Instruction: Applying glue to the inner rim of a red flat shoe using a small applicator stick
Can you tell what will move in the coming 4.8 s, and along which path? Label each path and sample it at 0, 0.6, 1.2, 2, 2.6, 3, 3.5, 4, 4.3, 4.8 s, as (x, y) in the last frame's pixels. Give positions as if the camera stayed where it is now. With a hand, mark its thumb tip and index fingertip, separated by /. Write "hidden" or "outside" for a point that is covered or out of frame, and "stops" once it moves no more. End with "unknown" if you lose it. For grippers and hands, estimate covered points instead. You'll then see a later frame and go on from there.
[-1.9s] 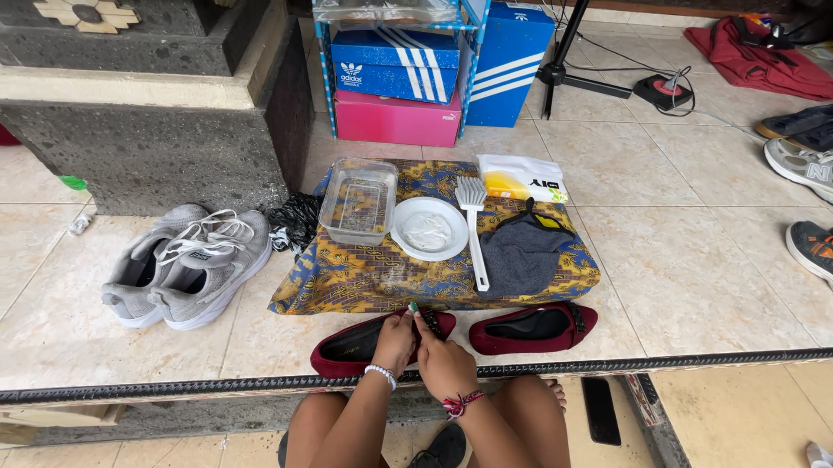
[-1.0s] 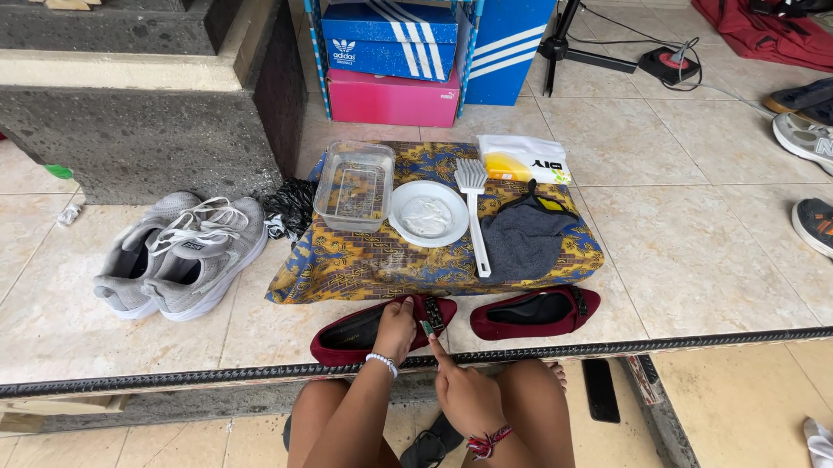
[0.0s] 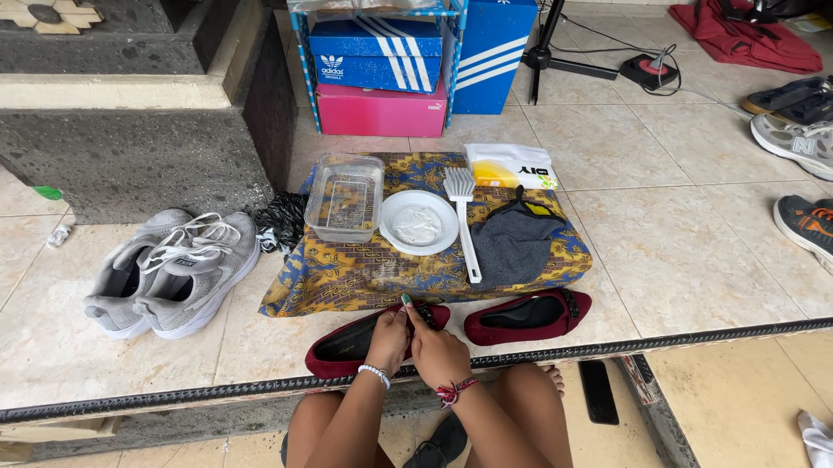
small green and white toothbrush applicator: (410, 307) (411, 307) (415, 313) (416, 314) (411, 308) (426, 338) (416, 320) (411, 309) (425, 338) (416, 320)
right hand: (417, 336)/(407, 304) (421, 335)/(410, 307) (422, 349)/(411, 310) (421, 353)/(414, 311) (421, 340)/(409, 305) (437, 375)/(425, 336) (424, 358)/(414, 319) (419, 339)/(411, 305) (436, 375)/(425, 336) (425, 357)/(416, 319)

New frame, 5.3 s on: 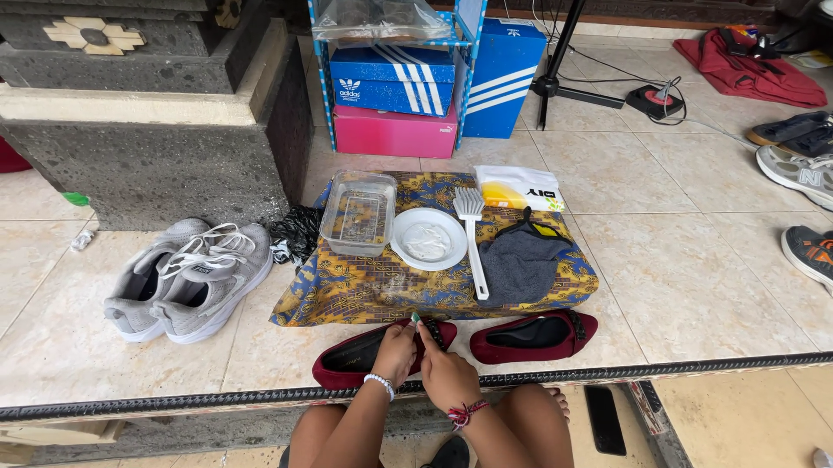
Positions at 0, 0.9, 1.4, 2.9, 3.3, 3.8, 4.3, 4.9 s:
small green and white toothbrush applicator: (419, 324) (421, 328) (422, 334) (417, 325) (428, 347) (428, 350) (420, 333) (421, 333)
right hand: (426, 357)/(418, 321) (428, 361)/(421, 325) (428, 365)/(423, 329) (423, 358)/(416, 321) (436, 382)/(427, 344) (438, 385)/(429, 347) (426, 367)/(419, 330) (423, 371)/(420, 329)

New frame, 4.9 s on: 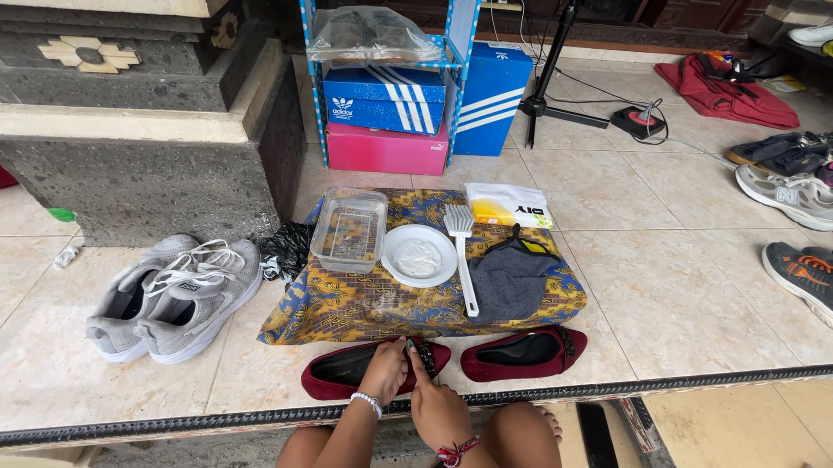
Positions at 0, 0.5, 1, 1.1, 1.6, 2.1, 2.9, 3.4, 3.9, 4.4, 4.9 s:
small green and white toothbrush applicator: (413, 351) (407, 345) (418, 362) (413, 348) (421, 363) (425, 375) (419, 359) (418, 361) (409, 352) (409, 343) (407, 340)
right hand: (414, 391)/(412, 348) (413, 374)/(405, 341) (425, 395)/(416, 359) (418, 377)/(413, 343) (427, 403)/(420, 360) (430, 420)/(425, 372) (421, 398)/(418, 355) (423, 407)/(420, 360) (411, 395)/(408, 352) (410, 383)/(413, 337) (411, 378)/(409, 334)

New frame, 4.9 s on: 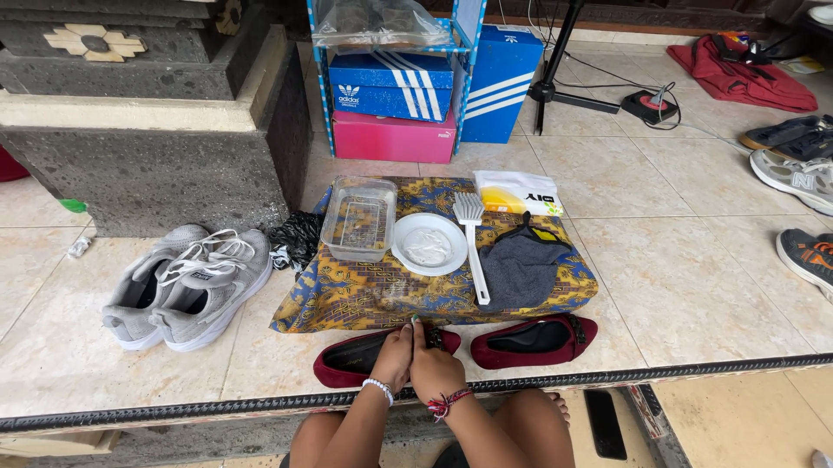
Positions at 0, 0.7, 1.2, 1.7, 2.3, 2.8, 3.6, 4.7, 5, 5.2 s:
small green and white toothbrush applicator: (416, 326) (414, 324) (414, 331) (422, 344) (424, 347) (416, 330) (425, 348) (418, 332) (425, 359) (425, 364)
right hand: (420, 364)/(418, 321) (421, 364)/(416, 320) (418, 373)/(414, 331) (423, 385)/(424, 342) (426, 388)/(425, 346) (419, 367)/(416, 330) (430, 388)/(425, 346) (422, 374)/(418, 335) (429, 403)/(426, 355) (427, 402)/(423, 357)

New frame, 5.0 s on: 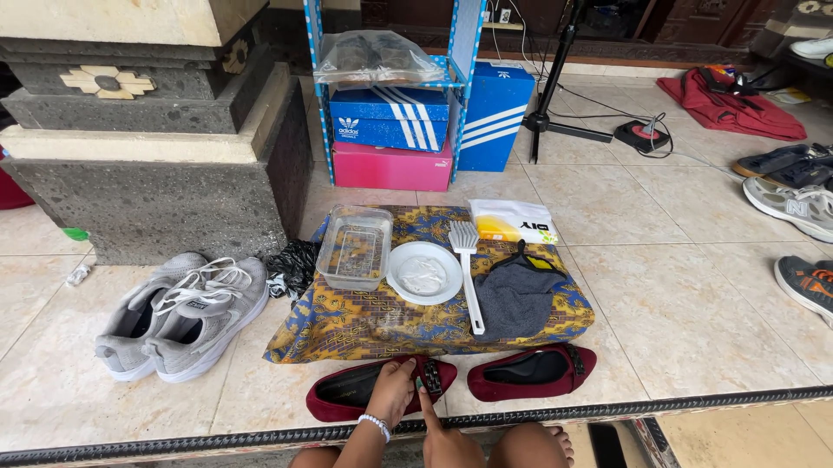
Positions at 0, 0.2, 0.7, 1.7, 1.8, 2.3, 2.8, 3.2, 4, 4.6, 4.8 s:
small green and white toothbrush applicator: (422, 390) (421, 395) (423, 381) (424, 397) (419, 379) (452, 393) (445, 375) (441, 374) stops
left hand: (413, 359)/(398, 373) (414, 359)/(402, 375) (413, 357)/(397, 373) (413, 359)/(396, 375) (413, 358)/(398, 376) (416, 363)/(400, 376) (427, 358)/(399, 382) (434, 367)/(424, 377) (433, 366)/(406, 381) (431, 360)/(402, 377) (430, 359)/(405, 382)
right hand: (425, 437)/(422, 385) (423, 436)/(420, 388) (425, 428)/(426, 378) (430, 435)/(425, 391) (424, 411)/(417, 373) (453, 420)/(454, 379) (447, 404)/(449, 363) (446, 402)/(443, 364) (443, 395)/(436, 359) stops

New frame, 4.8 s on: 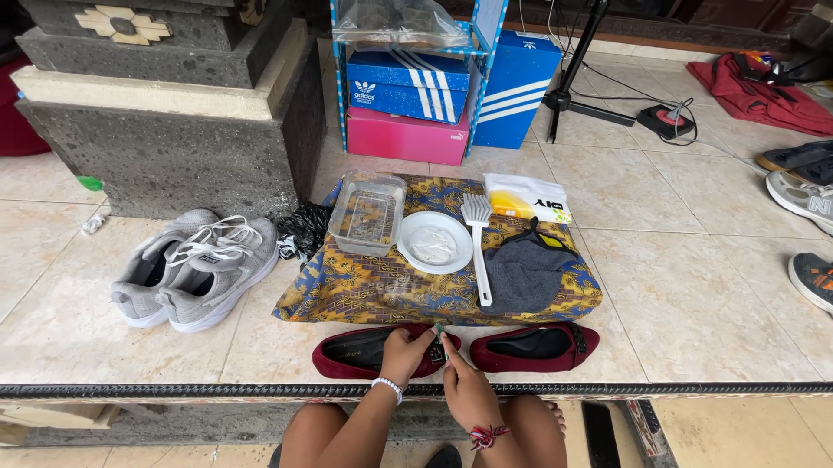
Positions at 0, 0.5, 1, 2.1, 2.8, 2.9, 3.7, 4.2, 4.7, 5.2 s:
small green and white toothbrush applicator: (442, 341) (442, 343) (448, 359) (439, 327) (438, 331) (439, 333) (451, 370) (444, 347) (442, 342) (447, 357)
right hand: (448, 367)/(443, 333) (449, 375)/(442, 339) (456, 394)/(448, 355) (444, 357)/(438, 323) (443, 360)/(437, 326) (445, 364)/(438, 330) (455, 393)/(456, 413) (445, 363)/(448, 388) (443, 358)/(446, 389) (458, 388)/(446, 387)

